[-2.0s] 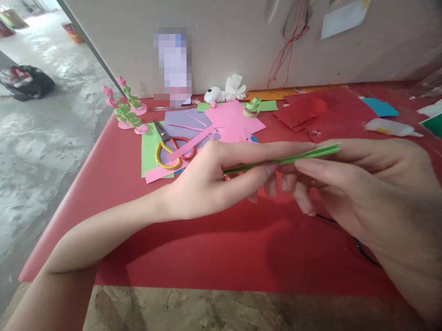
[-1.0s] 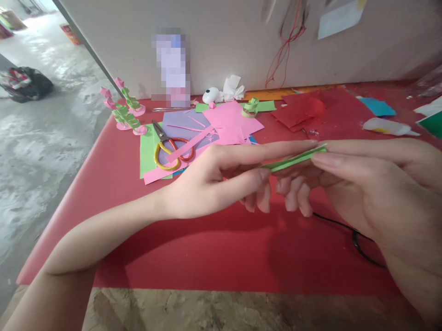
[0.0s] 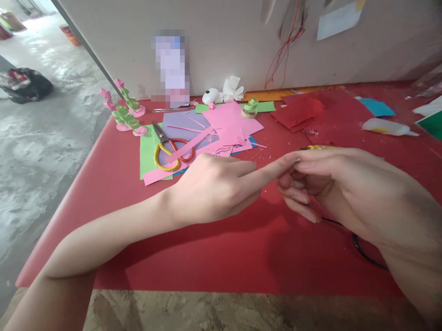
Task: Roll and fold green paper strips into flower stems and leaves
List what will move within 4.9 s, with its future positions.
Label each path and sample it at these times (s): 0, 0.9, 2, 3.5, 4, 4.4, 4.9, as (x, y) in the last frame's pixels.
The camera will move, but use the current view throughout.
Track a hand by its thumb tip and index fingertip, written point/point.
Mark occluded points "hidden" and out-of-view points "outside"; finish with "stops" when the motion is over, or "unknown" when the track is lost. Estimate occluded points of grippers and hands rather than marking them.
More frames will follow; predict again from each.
green paper strip: (296, 161) (277, 155) (297, 166) (328, 161) (328, 170) (298, 187) (255, 114)
left hand: (247, 174)/(287, 159) (270, 161)/(287, 152) (277, 171)/(304, 170) (274, 177)/(370, 163) (285, 203)/(349, 202) (283, 199)/(320, 202) (277, 143)/(270, 165)
right hand: (285, 162)/(290, 188) (311, 140)/(321, 187) (282, 173)/(288, 201) (310, 166)/(316, 200) (310, 174)/(324, 207) (297, 164)/(328, 210) (270, 177)/(272, 186)

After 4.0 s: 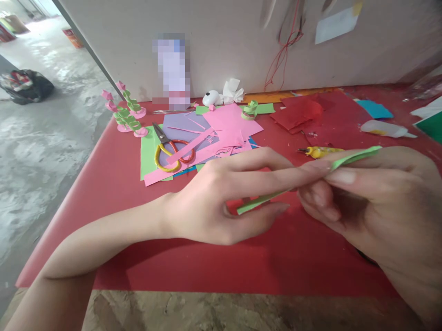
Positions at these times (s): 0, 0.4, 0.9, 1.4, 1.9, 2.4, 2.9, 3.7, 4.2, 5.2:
green paper strip: (325, 171) (295, 187) (253, 117) (261, 133) (252, 145) (252, 149) (251, 145) (257, 141) (255, 142) (260, 157)
left hand: (283, 203)/(345, 202) (281, 200)/(316, 203) (274, 145)/(268, 167) (281, 170)/(286, 180) (281, 173)/(288, 181) (274, 176)/(291, 178) (276, 175)/(304, 168) (278, 177)/(282, 168) (291, 169)/(282, 132) (274, 173)/(276, 164)
right hand: (307, 175)/(320, 207) (294, 165)/(324, 210) (268, 178)/(271, 187) (285, 171)/(277, 181) (294, 175)/(280, 159) (291, 172)/(287, 181) (288, 168)/(296, 174) (285, 171)/(289, 183) (285, 166)/(285, 180) (295, 169)/(281, 173)

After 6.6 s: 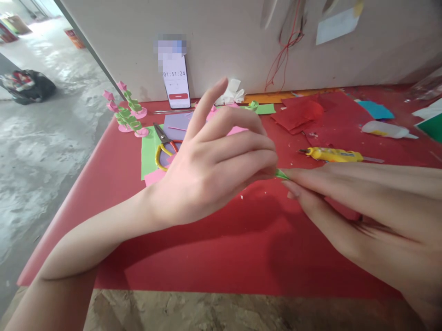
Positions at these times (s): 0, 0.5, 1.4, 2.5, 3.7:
green paper strip: (281, 175) (290, 182) (288, 178) (285, 178) (286, 182)
left hand: (267, 166)/(264, 172) (267, 163)/(264, 171) (267, 161)/(257, 165) (262, 168)/(260, 169) (266, 147)/(269, 164)
right hand: (300, 185)/(286, 188) (295, 187)/(285, 176) (286, 186)/(269, 170) (291, 190)/(277, 176) (282, 184)/(261, 182)

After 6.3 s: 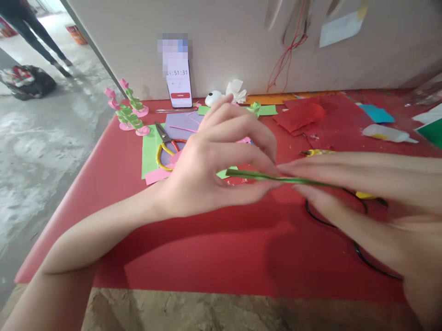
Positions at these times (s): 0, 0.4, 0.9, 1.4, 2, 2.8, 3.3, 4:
green paper strip: (283, 179) (289, 181) (294, 186) (291, 185) (275, 184) (284, 182) (282, 191) (291, 180)
left hand: (276, 178)/(273, 179) (281, 179)/(277, 174) (280, 179)/(283, 185) (271, 166)/(267, 175) (269, 167)/(261, 174) (283, 186)/(275, 186) (274, 188)/(278, 202) (282, 182)/(283, 182)
right hand: (308, 190)/(292, 176) (307, 191)/(287, 187) (296, 191)/(289, 197) (290, 188)/(292, 204) (282, 190)/(288, 213) (294, 188)/(284, 186) (291, 192)/(285, 203) (305, 186)/(302, 193)

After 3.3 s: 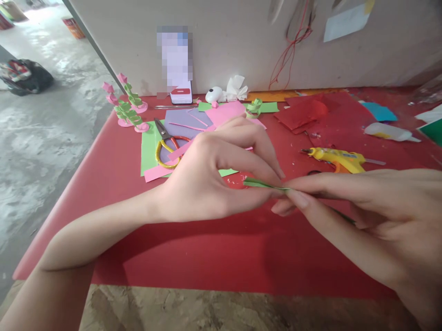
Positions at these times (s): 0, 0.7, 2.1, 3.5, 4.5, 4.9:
green paper strip: (285, 189) (294, 177) (304, 192) (272, 178) (284, 174) (286, 174)
left hand: (276, 186)/(281, 200) (285, 180)/(287, 179) (288, 191)/(287, 196) (284, 169)/(287, 175) (283, 175)/(280, 185) (284, 182)/(277, 184)
right hand: (294, 190)/(288, 201) (308, 184)/(305, 191) (296, 192)/(293, 197) (267, 174)/(259, 185) unknown

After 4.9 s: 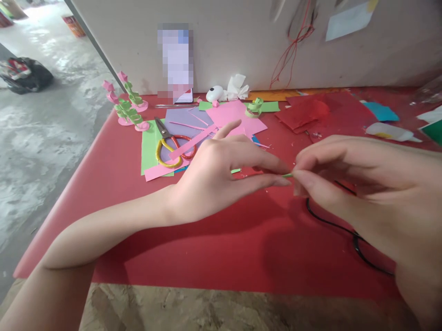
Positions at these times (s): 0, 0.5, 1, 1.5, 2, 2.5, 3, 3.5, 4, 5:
green paper strip: (287, 175) (285, 173) (284, 189) (288, 185) (293, 183) (300, 180) (312, 183) (301, 184) (318, 184) (320, 163)
left hand: (284, 182)/(277, 184) (284, 181)/(273, 189) (279, 193)/(271, 205) (276, 190)/(268, 201) (290, 185)/(281, 202) (290, 185)/(278, 201) (299, 198)/(273, 209) (294, 191)/(282, 207) (289, 193)/(294, 215) (282, 179)/(282, 199)
right hand: (296, 173)/(297, 177) (298, 166)/(298, 169) (289, 183)/(293, 200) (295, 166)/(303, 205) (307, 164)/(316, 205) (296, 176)/(304, 208) (293, 182)/(295, 203) (304, 175)/(301, 193) unknown

